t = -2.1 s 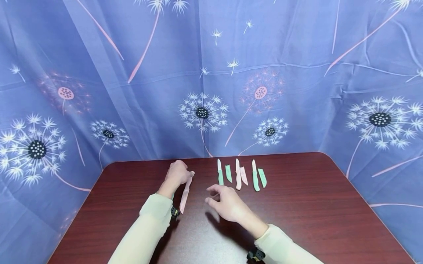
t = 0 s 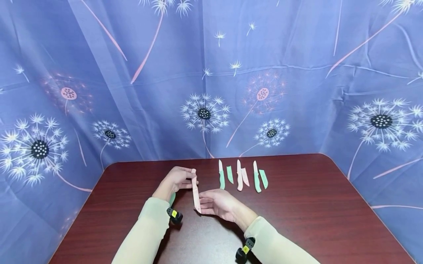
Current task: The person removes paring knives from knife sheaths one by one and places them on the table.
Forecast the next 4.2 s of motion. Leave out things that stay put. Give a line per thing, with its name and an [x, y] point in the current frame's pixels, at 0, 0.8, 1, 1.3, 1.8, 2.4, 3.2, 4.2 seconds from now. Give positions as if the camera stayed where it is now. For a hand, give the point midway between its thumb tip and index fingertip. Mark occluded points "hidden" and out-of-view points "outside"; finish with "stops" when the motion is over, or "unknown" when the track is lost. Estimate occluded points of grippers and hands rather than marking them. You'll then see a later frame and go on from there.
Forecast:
pink paring knife: [195, 186] [200, 183] [201, 182] [205, 183] [211, 185] [218, 188] [220, 188] [221, 183]
pink knife sheath: [197, 201] [207, 196] [209, 195] [215, 195] [224, 194] [233, 190] [235, 186] [233, 181]
left hand: [197, 174] [198, 171] [198, 170] [201, 172] [205, 176] [212, 182] [220, 187] [221, 183]
right hand: [201, 196] [210, 197] [213, 198] [219, 198] [227, 195] [237, 188] [240, 184] [238, 182]

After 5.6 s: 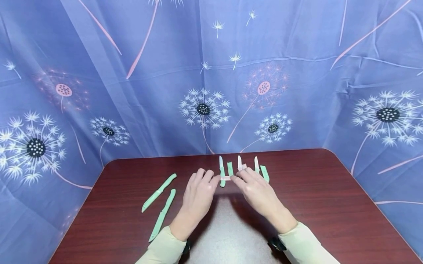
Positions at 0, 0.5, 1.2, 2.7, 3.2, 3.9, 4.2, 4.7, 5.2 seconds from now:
right hand: [237, 180] [238, 179] [239, 179] [241, 179] [242, 179] [243, 177] stops

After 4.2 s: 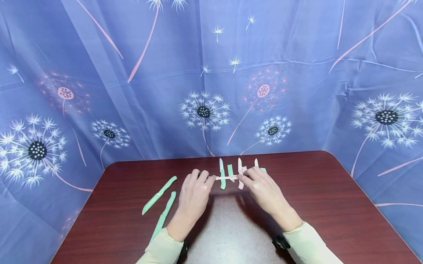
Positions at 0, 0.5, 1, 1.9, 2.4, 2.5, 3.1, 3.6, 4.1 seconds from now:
pink paring knife: [220, 178] [220, 178] [220, 178] [219, 177] [217, 176] [217, 175] [214, 172] [223, 171] [242, 174]
pink knife sheath: [236, 177] [236, 177] [237, 176] [237, 176] [240, 174] [240, 173] [247, 169] [261, 169] [273, 172]
left hand: [213, 177] [213, 177] [213, 177] [212, 176] [211, 175] [211, 174] [205, 173] [218, 176] [241, 183]
right hand: [244, 179] [246, 178] [246, 178] [247, 177] [249, 176] [250, 176] [255, 171] [265, 171] [276, 174]

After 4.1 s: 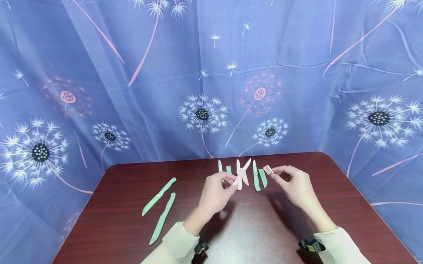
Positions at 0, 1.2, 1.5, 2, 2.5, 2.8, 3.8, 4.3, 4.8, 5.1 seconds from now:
pink paring knife: [240, 175] [261, 196] [263, 197] [266, 202] [267, 205] [269, 206] [271, 210] stops
pink knife sheath: [270, 172] [275, 193] [275, 195] [276, 199] [276, 202] [276, 204] [277, 206] stops
left hand: [239, 183] [265, 202] [267, 203] [270, 207] [271, 210] [274, 214] [274, 216] [267, 209] [259, 202] [248, 196]
right hand: [273, 174] [277, 190] [277, 193] [277, 197] [277, 200] [277, 201] [279, 202] [278, 198] [273, 192] [267, 191]

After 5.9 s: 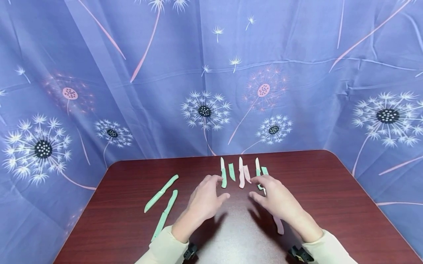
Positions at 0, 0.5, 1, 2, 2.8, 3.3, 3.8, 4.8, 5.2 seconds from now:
green paring knife in green sheath: [165, 213] [165, 213] [165, 215] [165, 220] [173, 213] [178, 212] [183, 210] [198, 200] [204, 197]
left hand: [228, 187] [204, 185] [185, 189] [176, 196] [180, 196] [180, 193] [181, 191] [188, 182] [195, 181]
right hand: [252, 188] [241, 190] [234, 194] [206, 205] [200, 207] [191, 211] [190, 214] [205, 207] [213, 205]

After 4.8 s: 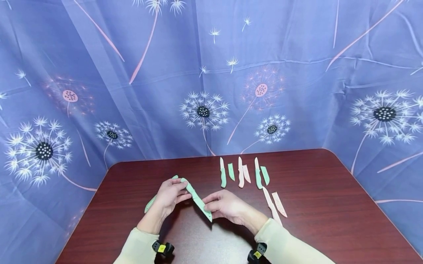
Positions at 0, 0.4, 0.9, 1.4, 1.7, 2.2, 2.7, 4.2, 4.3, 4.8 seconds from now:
green paring knife in green sheath: [197, 199] [203, 196] [212, 193] [220, 191] [223, 190] [225, 189] [226, 188] [227, 179] stops
left hand: [188, 182] [195, 181] [201, 180] [208, 181] [212, 182] [216, 185] [222, 185] [221, 179] stops
right hand: [204, 207] [212, 204] [222, 199] [230, 197] [234, 194] [237, 192] [238, 189] [239, 180] stops

